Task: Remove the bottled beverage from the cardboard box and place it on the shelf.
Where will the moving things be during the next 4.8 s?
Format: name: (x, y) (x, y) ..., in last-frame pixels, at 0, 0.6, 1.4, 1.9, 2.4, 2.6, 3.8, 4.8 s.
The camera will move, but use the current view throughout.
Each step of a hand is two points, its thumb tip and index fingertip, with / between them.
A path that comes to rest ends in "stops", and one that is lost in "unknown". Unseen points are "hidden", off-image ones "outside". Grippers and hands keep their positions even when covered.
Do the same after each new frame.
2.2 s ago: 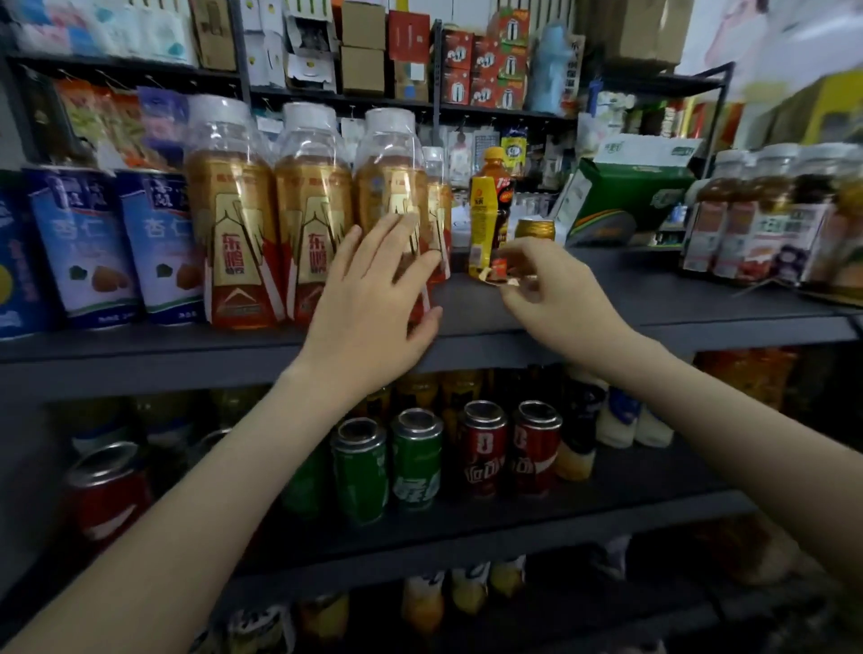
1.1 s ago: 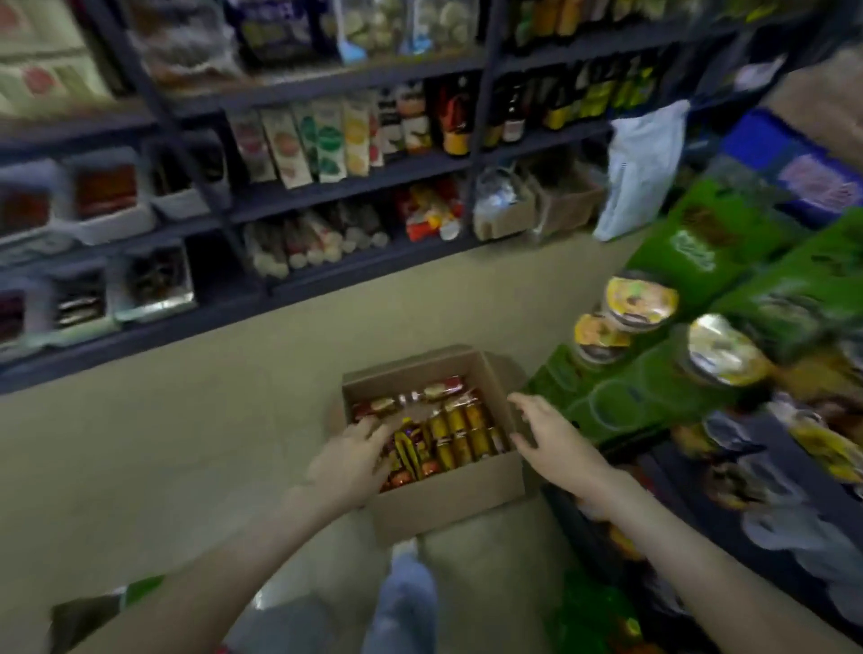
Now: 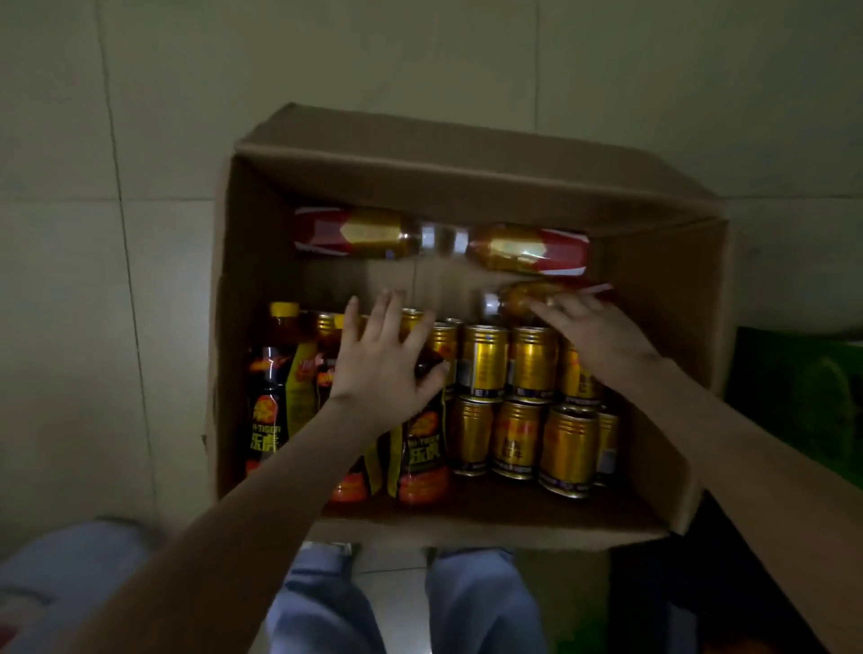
gold and red drink bottle with clear cap: (543, 298) (527, 308) (529, 271) (388, 235) (367, 275) (338, 278) hidden hidden
gold and red drink bottle with clear cap: (526, 249) (526, 249) (526, 249) (520, 250) (509, 262) (565, 251) hidden hidden
left hand: (445, 356)/(428, 304) (443, 359)/(424, 318) (504, 346)/(478, 263) (426, 270)/(384, 225) (393, 296)/(361, 268) (385, 316)/(332, 255) unknown
right hand: (588, 335)/(525, 288) (540, 304)/(476, 282) (523, 310)/(507, 221) (474, 276)/(483, 226) (514, 303)/(543, 251) (538, 325)/(602, 233) unknown

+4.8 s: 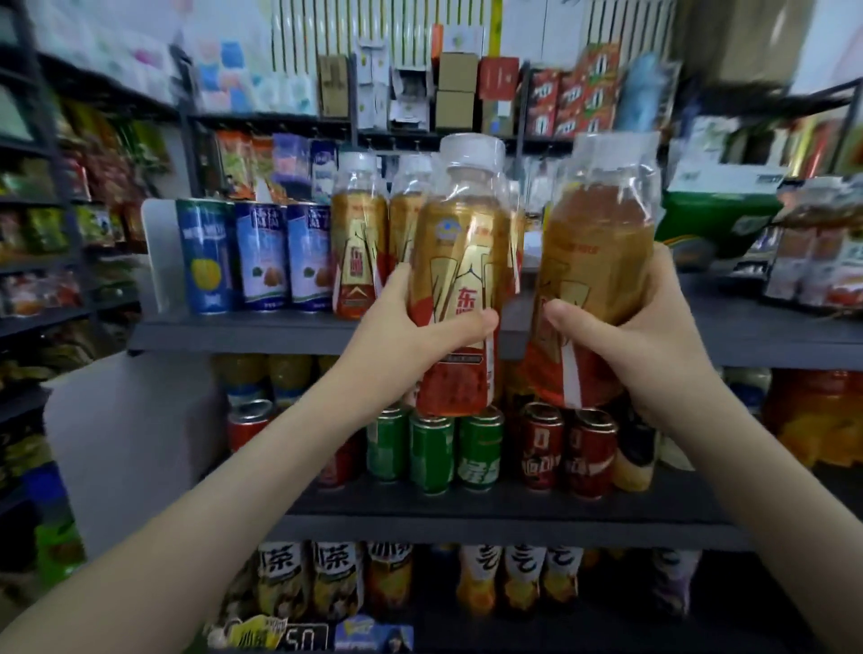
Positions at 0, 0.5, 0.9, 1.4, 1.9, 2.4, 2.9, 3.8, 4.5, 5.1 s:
gold and red drink bottle with clear cap: (458, 276) (398, 226) (437, 220) (427, 201) (436, 213) (506, 227) (570, 238) (545, 246) (536, 246) (533, 243)
gold and red drink bottle with clear cap: (593, 270) (579, 242) (552, 242) (540, 239) (527, 238) (550, 219) (550, 219) hidden hidden hidden
left hand: (498, 317)/(448, 262) (441, 258)/(409, 221) (472, 247)/(444, 217) (462, 232)/(436, 196) (465, 241)/(443, 213) (539, 252)/(505, 224) (558, 277)/(507, 213) (510, 278)/(508, 208) (509, 278)/(503, 212) (438, 303)/(452, 237)
right hand: (547, 305)/(593, 244) (549, 248)/(612, 216) (555, 269)/(546, 252) (526, 267)/(528, 255) (513, 264)/(516, 256) (515, 226)/(492, 223) (575, 250)/(558, 246) (532, 273)/(574, 199) (523, 278)/(562, 192) (525, 303)/(525, 220)

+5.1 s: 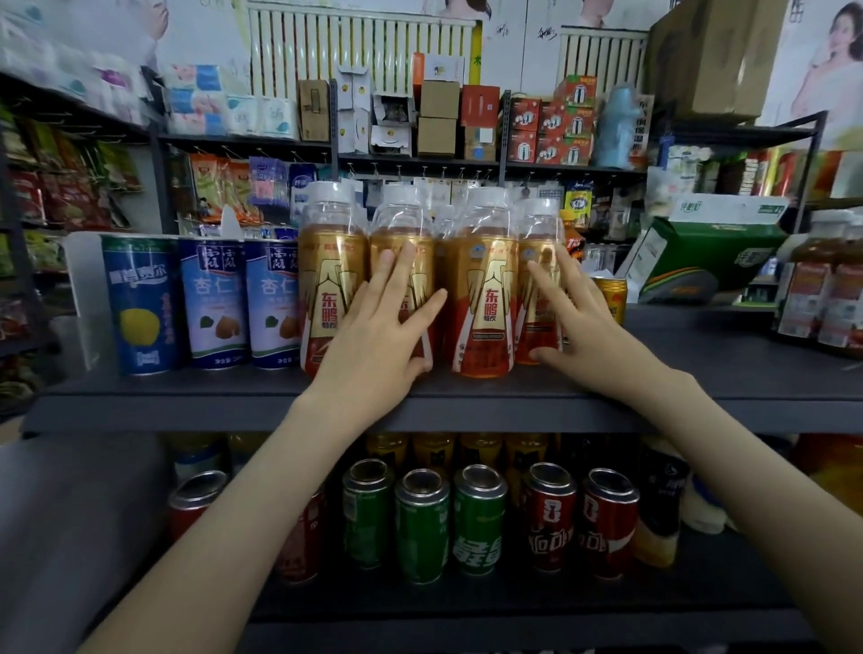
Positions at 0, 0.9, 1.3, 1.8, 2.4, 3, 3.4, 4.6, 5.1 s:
gold and red drink bottle with clear cap: hidden outside outside outside outside outside outside (459, 385) (620, 288)
left hand: (428, 354)/(444, 278) outside unknown
right hand: (529, 351)/(529, 256) outside unknown

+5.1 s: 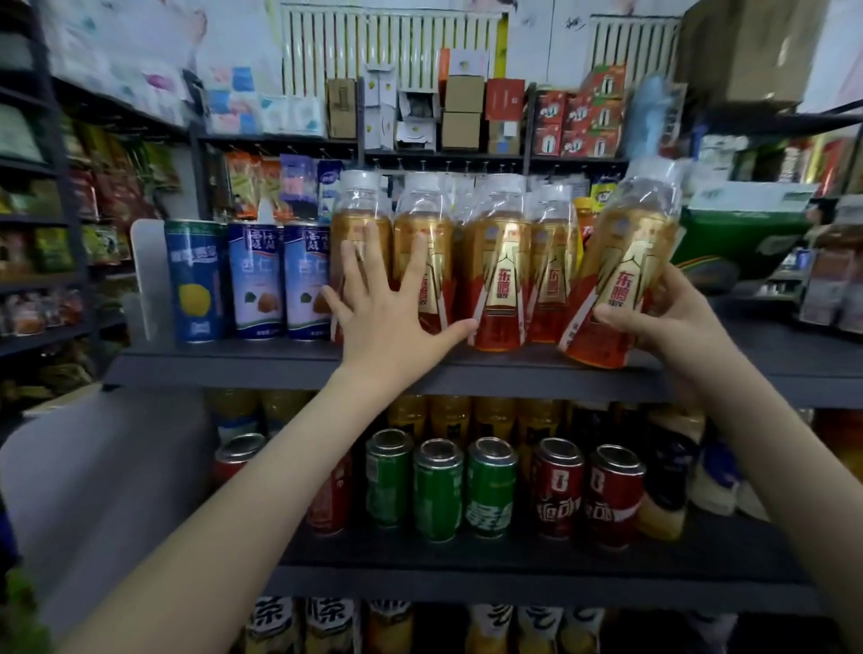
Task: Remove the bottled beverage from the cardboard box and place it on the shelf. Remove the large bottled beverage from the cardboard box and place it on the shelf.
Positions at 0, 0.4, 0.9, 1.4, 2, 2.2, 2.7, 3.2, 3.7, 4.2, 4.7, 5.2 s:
gold and red drink bottle with clear cap: (620, 266) (559, 268) (556, 265) (564, 266) (553, 265) (554, 266) (561, 255) stops
left hand: (474, 319)/(419, 231) (477, 326)/(415, 231) (506, 320)/(473, 231) (526, 321)/(503, 230) (528, 324)/(499, 227) (526, 326)/(498, 231) (496, 339)/(476, 269) outside outside outside outside outside
right hand: (596, 315)/(612, 263) (545, 311)/(555, 266) (548, 307)/(569, 254) (559, 305)/(606, 229) (547, 304)/(592, 224) (547, 303)/(594, 223) (528, 335)/(550, 256) outside outside outside outside outside

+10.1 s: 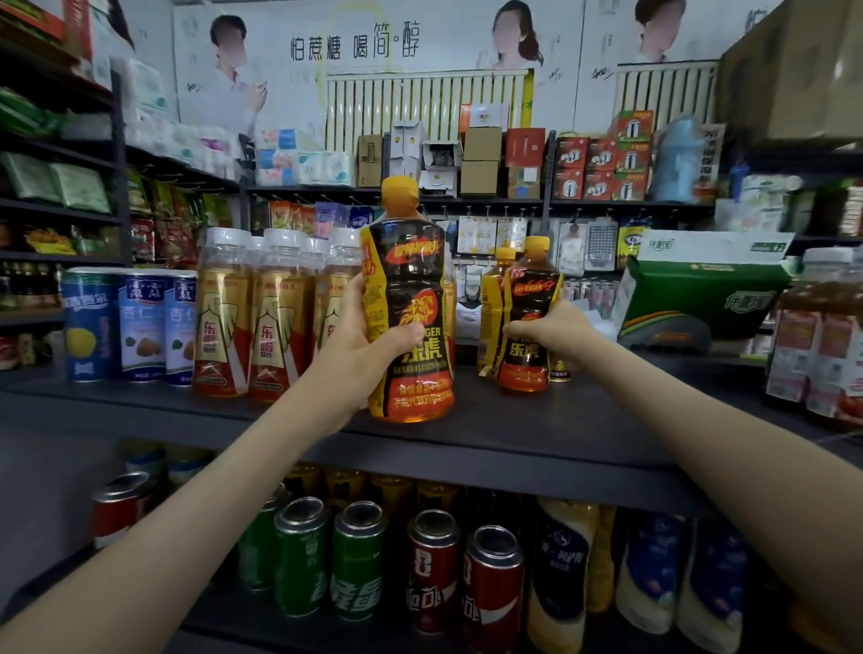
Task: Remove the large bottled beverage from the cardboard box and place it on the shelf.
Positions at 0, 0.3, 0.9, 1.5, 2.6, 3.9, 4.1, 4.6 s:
black and yellow Hi-Tiger bottle: (529, 317) (526, 298) (505, 322) (501, 320) (483, 320) stops
black and yellow Hi-Tiger bottle: (407, 301) (406, 304) (406, 302) (410, 308) (516, 332) (502, 328) stops
left hand: (421, 321)/(390, 267) (431, 330)/(394, 271) (420, 332)/(392, 272) (429, 337)/(393, 276) (455, 353)/(454, 286) (448, 391)/(411, 296) (446, 383)/(417, 290) (450, 381)/(422, 294)
right hand: (504, 329)/(515, 320) (494, 306)/(513, 293) (479, 336)/(493, 322) (473, 337)/(497, 318) (509, 335)/(511, 328) (493, 373)/(498, 336) (494, 372)/(498, 339) (495, 377)/(503, 346)

